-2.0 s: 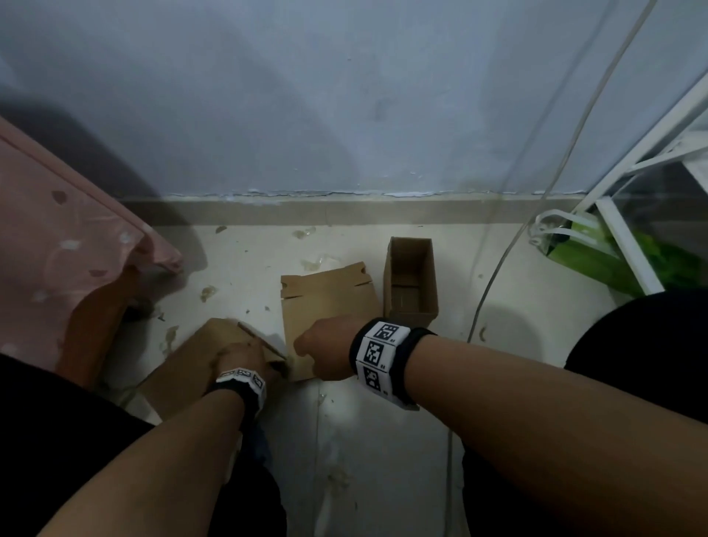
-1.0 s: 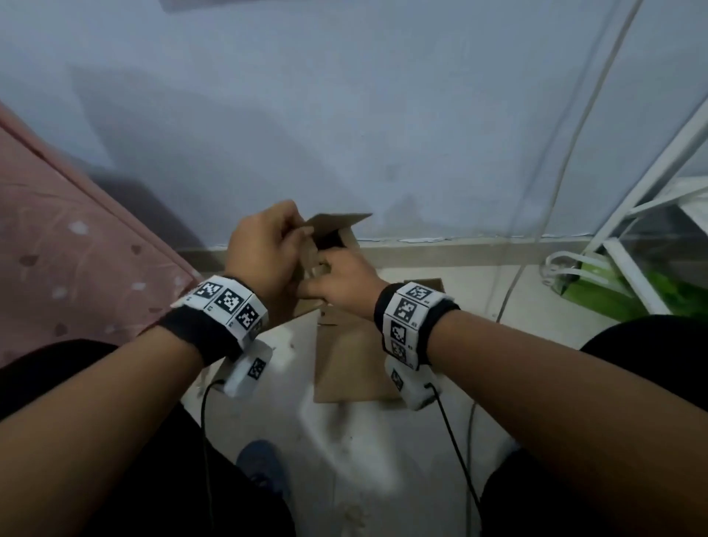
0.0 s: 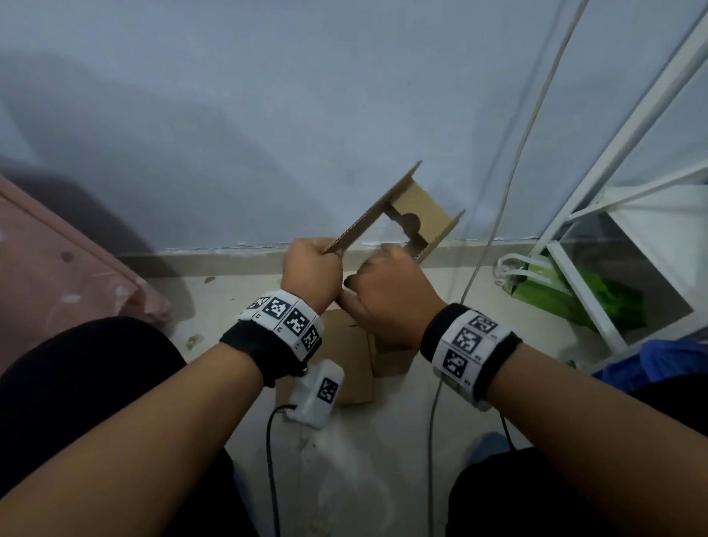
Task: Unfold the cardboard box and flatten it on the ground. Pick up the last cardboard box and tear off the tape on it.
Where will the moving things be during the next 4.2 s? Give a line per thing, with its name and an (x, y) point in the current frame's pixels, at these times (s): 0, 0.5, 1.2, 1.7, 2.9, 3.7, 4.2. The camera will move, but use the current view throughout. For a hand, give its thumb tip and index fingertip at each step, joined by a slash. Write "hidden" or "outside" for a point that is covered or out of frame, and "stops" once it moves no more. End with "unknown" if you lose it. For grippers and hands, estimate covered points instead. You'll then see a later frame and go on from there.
brown cardboard box with notched flaps: (389, 233) (384, 248) (291, 174) (299, 207) (319, 348) (324, 365) (314, 354)
small open-top cardboard box with tape: (393, 357) (393, 357) (393, 357) (393, 357) (393, 357) (393, 357) (363, 285)
flat brown cardboard with slotted flaps: (337, 354) (337, 354) (337, 354) (337, 354) hidden (323, 364) hidden
left hand: (336, 260)/(340, 270) (327, 233)/(340, 225) (265, 189)/(299, 184) (289, 214)/(277, 214) (299, 349)/(280, 330) (295, 356)/(282, 366) (355, 349)/(349, 342)
right hand: (336, 287)/(366, 307) (426, 218)/(448, 201) (383, 272)/(371, 257) (331, 282)/(346, 277) (343, 364)/(349, 348) (359, 366)/(363, 361) (381, 340)/(395, 323)

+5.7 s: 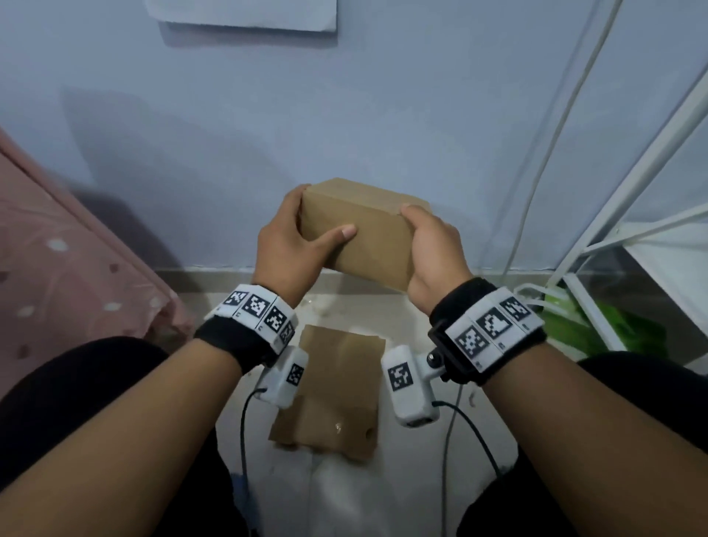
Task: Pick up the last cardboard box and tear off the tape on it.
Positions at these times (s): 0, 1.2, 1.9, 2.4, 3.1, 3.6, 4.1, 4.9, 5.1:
small open-top cardboard box with tape: (365, 233) (369, 256) (371, 250) (375, 250) (375, 249) (376, 251) (373, 243) (379, 236) (382, 237)
left hand: (352, 227)/(318, 189) (348, 240)/(326, 218) (361, 232)/(327, 211) (360, 236)/(333, 209) (359, 234)/(334, 208) (362, 242)/(337, 216) (360, 228)/(328, 212) (358, 232)/(329, 205) (354, 233)/(332, 203)
right hand: (401, 210)/(391, 221) (403, 232)/(408, 239) (406, 230)/(406, 240) (414, 231)/(417, 240) (414, 230)/(417, 234) (417, 228)/(413, 245) (411, 223)/(415, 238) (416, 219)/(423, 224) (420, 219)/(427, 222)

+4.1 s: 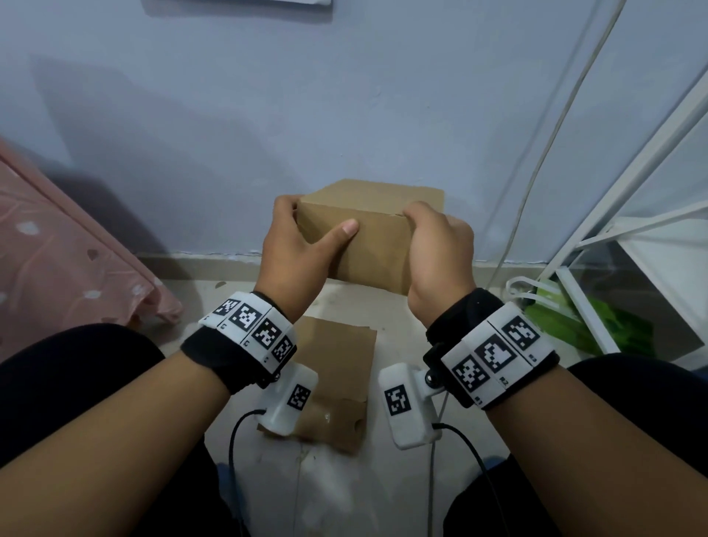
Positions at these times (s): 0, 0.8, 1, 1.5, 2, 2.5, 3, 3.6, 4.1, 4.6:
small open-top cardboard box with tape: (365, 235) (372, 227) (374, 229) (370, 245) (376, 247) (377, 246) (388, 246) (382, 249) (400, 249) (395, 248)
left hand: (352, 218)/(318, 201) (350, 223)/(320, 193) (346, 224)/(322, 191) (364, 225)/(323, 177) (353, 229)/(334, 175) (364, 222)/(337, 181) (352, 232)/(338, 183) (366, 218)/(347, 222) (361, 240)/(364, 236) (380, 241)/(361, 231)
right hand: (406, 214)/(409, 230) (412, 210)/(418, 216) (415, 210)/(423, 214) (408, 219)/(398, 226) (412, 230)/(407, 231) (416, 224)/(413, 225) (431, 224)/(423, 220) (421, 218)/(420, 217) (441, 210)/(436, 211) (442, 216)/(444, 217)

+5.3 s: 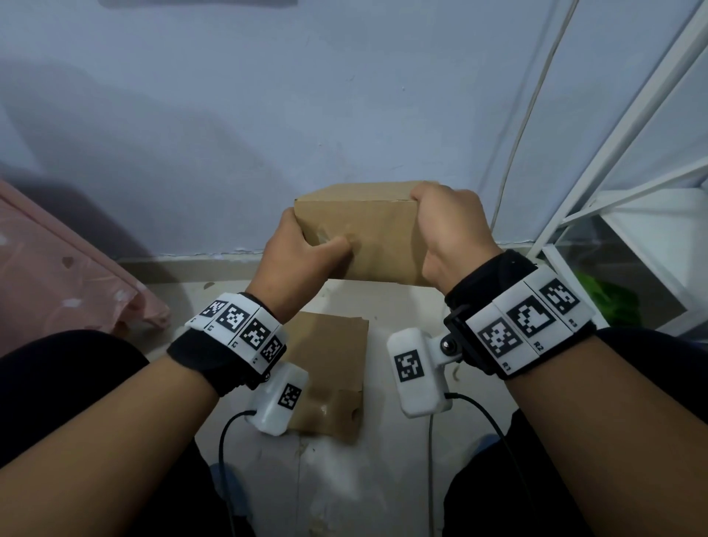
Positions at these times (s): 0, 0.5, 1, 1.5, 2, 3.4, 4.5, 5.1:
small open-top cardboard box with tape: (366, 233) (365, 233) (369, 237) (368, 234) (372, 235) (378, 239) (381, 237) (382, 231)
left hand: (348, 235)/(331, 218) (350, 237)/(324, 217) (357, 245)/(304, 188) (341, 242)/(284, 175) (352, 231)/(304, 170) (351, 248)/(305, 176) (347, 231)/(303, 174) (337, 223)/(297, 170)
right hand: (416, 207)/(422, 198) (417, 209)/(423, 201) (418, 203)/(427, 202) (416, 204)/(413, 217) (416, 200)/(413, 205) (423, 208)/(424, 211) (422, 201)/(420, 205) (425, 199)/(422, 202)

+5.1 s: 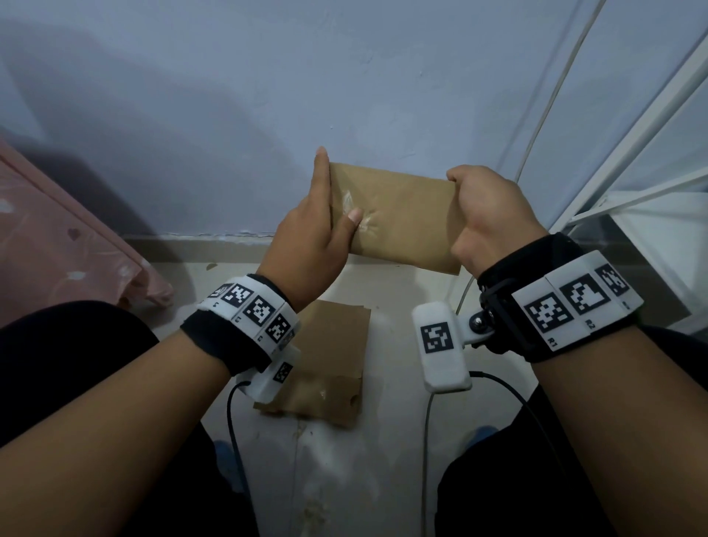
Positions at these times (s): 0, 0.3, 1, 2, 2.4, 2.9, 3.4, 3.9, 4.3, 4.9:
small open-top cardboard box with tape: (396, 217) (393, 215) (392, 215) (398, 214) (400, 219) (391, 216) (386, 205) (388, 218) (396, 225) (391, 233)
left hand: (351, 206)/(313, 150) (369, 211)/(317, 150) (358, 192)/(312, 146) (369, 205)/(323, 147) (334, 179)/(327, 159) (351, 182)/(325, 150) (370, 185)/(327, 162) (342, 177)/(340, 208) (330, 171)/(313, 225) (350, 192)/(303, 237)
right hand: (442, 187)/(438, 189) (442, 187)/(439, 190) (438, 184)/(431, 187) (448, 190)/(445, 189) (446, 190)/(442, 191) (441, 196)/(439, 194) (437, 193)/(438, 189) (437, 200)/(440, 199) (442, 208)/(438, 205) (436, 202)/(433, 203)

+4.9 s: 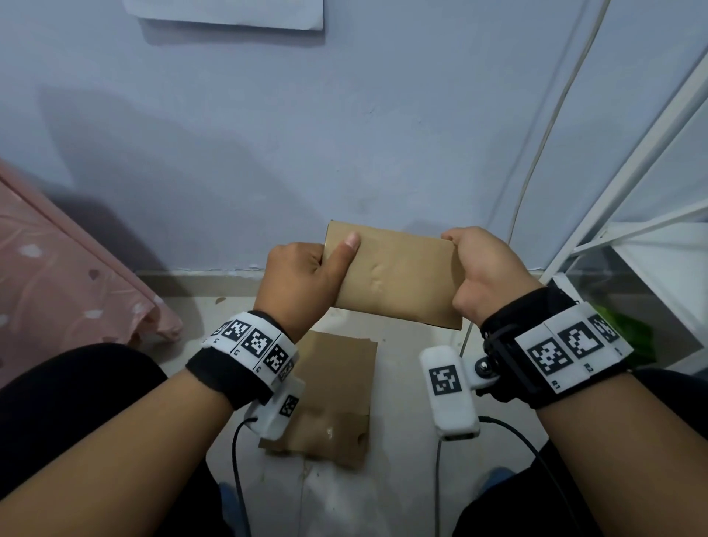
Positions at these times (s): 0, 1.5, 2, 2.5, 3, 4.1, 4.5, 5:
small open-top cardboard box with tape: (394, 273) (400, 272) (405, 270) (408, 271) (419, 261) (407, 261) stops
left hand: (354, 236)/(310, 280) (348, 261)/(350, 270) (361, 257)/(349, 254) (363, 270)/(349, 281) (364, 256)/(349, 258) (351, 247)/(349, 250) (350, 259)/(361, 255) (367, 271)/(368, 269)
right hand: (436, 243)/(433, 243) (454, 241)/(451, 253) (460, 238)/(463, 248) (464, 242)/(468, 250) (476, 227)/(471, 230) (463, 232)/(466, 234) (465, 233)/(470, 234) (466, 232)/(475, 235)

